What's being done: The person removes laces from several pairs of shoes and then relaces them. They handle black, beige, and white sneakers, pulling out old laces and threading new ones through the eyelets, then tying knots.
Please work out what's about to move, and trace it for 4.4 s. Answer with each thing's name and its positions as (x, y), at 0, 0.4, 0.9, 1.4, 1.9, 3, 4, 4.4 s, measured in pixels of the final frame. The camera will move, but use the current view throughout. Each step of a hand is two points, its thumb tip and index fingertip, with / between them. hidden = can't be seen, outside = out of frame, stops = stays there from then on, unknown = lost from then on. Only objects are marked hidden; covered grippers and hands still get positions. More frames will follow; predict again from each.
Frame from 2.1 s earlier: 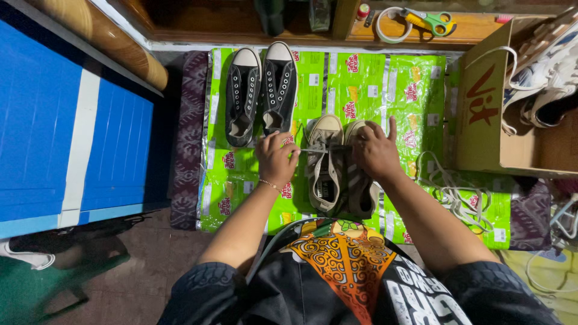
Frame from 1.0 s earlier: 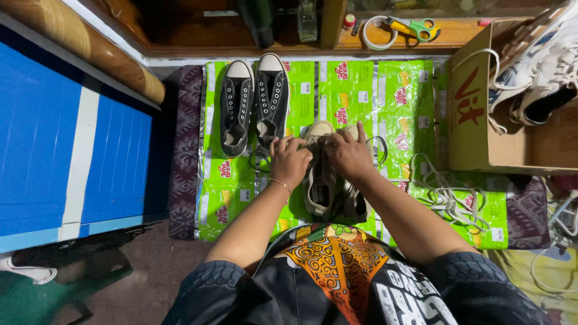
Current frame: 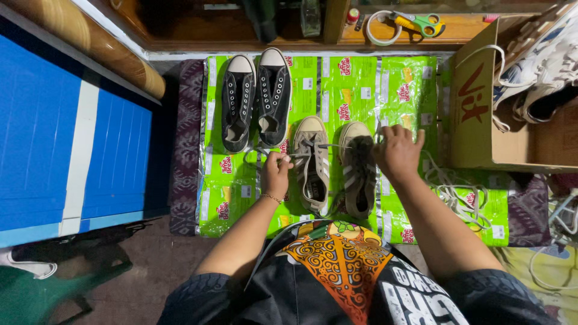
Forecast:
left hand: (288, 157)/(285, 159) (290, 161)/(288, 162) (265, 164)/(253, 159) (309, 151)/(314, 149) (301, 149)/(300, 146) (302, 154)/(301, 151) (293, 152)/(291, 151) (310, 157)/(314, 151)
right hand: (378, 146)/(384, 129) (323, 180)/(313, 155) (326, 181)/(325, 161) (324, 153)/(319, 146) (329, 146)/(330, 140) (346, 151)/(347, 143) (358, 144)/(360, 141) (330, 145)/(331, 142)

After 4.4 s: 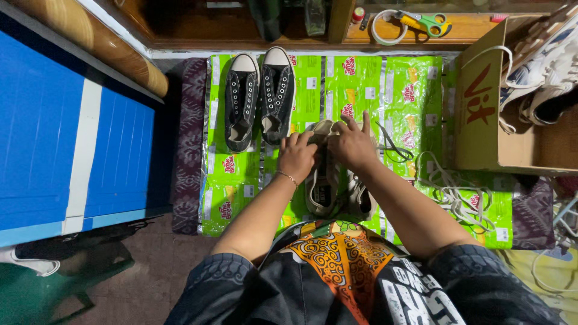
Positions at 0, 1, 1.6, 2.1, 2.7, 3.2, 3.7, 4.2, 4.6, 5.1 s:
left hand: (312, 156)/(315, 149) (279, 154)/(276, 153) (313, 158)/(314, 155) (262, 157)/(259, 155) (310, 157)/(309, 155) (311, 158)/(309, 154) (259, 155)/(256, 153) (315, 161)/(312, 152) (311, 159)/(308, 156) (308, 158)/(305, 155)
right hand: (331, 144)/(333, 141) (384, 143)/(387, 139) (334, 152)/(330, 144) (396, 148)/(402, 140) (335, 153)/(335, 148) (345, 151)/(347, 145) (401, 145)/(405, 142) (337, 155)/(339, 144) (337, 150)/(337, 141) (343, 148)/(344, 144)

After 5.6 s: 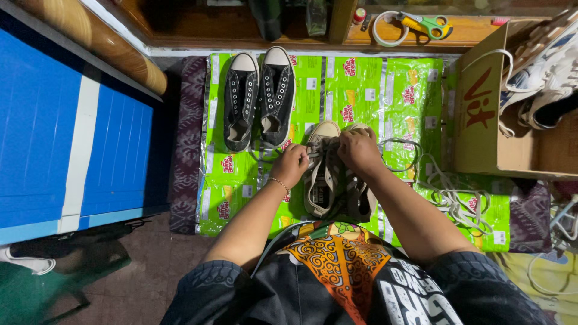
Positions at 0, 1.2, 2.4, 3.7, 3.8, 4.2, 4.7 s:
gray shoelace: (321, 149) (317, 153) (320, 152) (377, 148) (378, 149) (370, 148) (344, 178)
left hand: (306, 158)/(303, 156) (293, 157)/(293, 158) (309, 162)/(305, 151) (318, 172)/(310, 149) (310, 169)/(311, 150) (314, 169)/(312, 148) (317, 176)/(313, 154)
right hand: (343, 148)/(345, 144) (341, 142)/(346, 140) (349, 142)/(359, 129) (325, 153)/(329, 145) (325, 150)/(330, 144) (323, 167)/(324, 161) (364, 219)/(368, 214)

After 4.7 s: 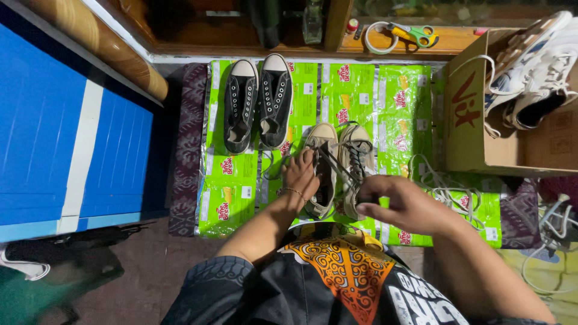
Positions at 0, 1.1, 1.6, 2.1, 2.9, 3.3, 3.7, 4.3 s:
beige sneaker with white stripes: (322, 170) (328, 168) (328, 169) (330, 166) (314, 166) (327, 169) (336, 168) (327, 161)
gray shoelace: (342, 172) (485, 181) (482, 170) (495, 166) (382, 161) (393, 169) (418, 192) (459, 197)
left hand: (316, 176)/(311, 154) (319, 171)/(316, 146) (321, 168)/(315, 147) (327, 152)/(326, 148) (297, 145)/(296, 142) (314, 141)/(312, 140) (412, 189)/(420, 180) (335, 194)/(328, 190)
right hand: (362, 210)/(367, 205) outside outside outside (426, 168)/(430, 168) (443, 173)/(451, 170) (406, 194)/(407, 181) (468, 198)/(473, 195)

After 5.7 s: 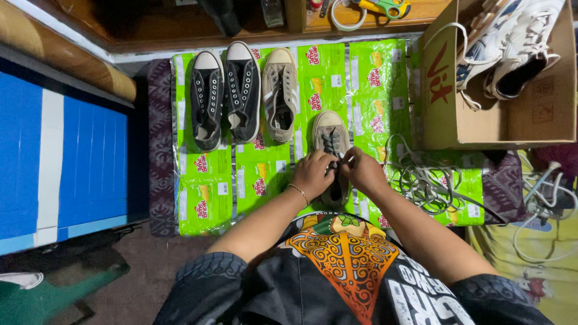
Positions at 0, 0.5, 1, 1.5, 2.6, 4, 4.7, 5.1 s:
beige sneaker with white stripes: (332, 156) (327, 164) (331, 165) (330, 162) (335, 163) (339, 164) (352, 170) (345, 168)
gray shoelace: (331, 149) (328, 155) (332, 160) (331, 158) (334, 162) (336, 161) (348, 159) (342, 161)
left hand: (333, 174)/(334, 162) (324, 167)/(321, 163) (323, 169)/(318, 161) (302, 151)/(305, 149) (311, 166)/(299, 170) (287, 152)/(288, 156) (246, 139)/(255, 140) (250, 155)/(223, 162)
right hand: (343, 166)/(346, 160) (341, 167)/(340, 161) (345, 162)/(346, 165) (363, 145)/(361, 148) (363, 157)/(367, 167) (405, 141)/(401, 147) (451, 135)/(446, 138) (425, 144)/(445, 137)

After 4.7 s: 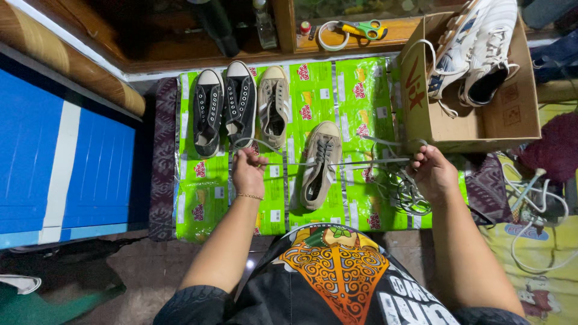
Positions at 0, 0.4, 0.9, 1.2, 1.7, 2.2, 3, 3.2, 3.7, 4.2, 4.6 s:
beige sneaker with white stripes: (320, 165) (320, 168) (319, 170) (320, 171) (322, 178) (321, 175) (318, 173) (320, 171) (317, 165) (320, 170) (319, 170)
left hand: (241, 153)/(249, 154) (246, 170)/(221, 176) (315, 167)/(319, 162) (315, 170)/(314, 168) (311, 171)/(311, 168) (311, 173)/(311, 169) (296, 166)/(299, 170) (302, 169)/(302, 173) (278, 161)/(281, 165) (299, 171)/(298, 170) (275, 160)/(278, 163)
right hand: (428, 148)/(424, 151) (407, 157)/(424, 151) (326, 166)/(324, 159) (324, 172)/(323, 164) (331, 169)/(331, 169) (330, 172)/(330, 167) (348, 160)/(345, 162) (358, 156)/(355, 162) (374, 148)/(369, 154) (356, 173)/(356, 173) (390, 151)/(385, 158)

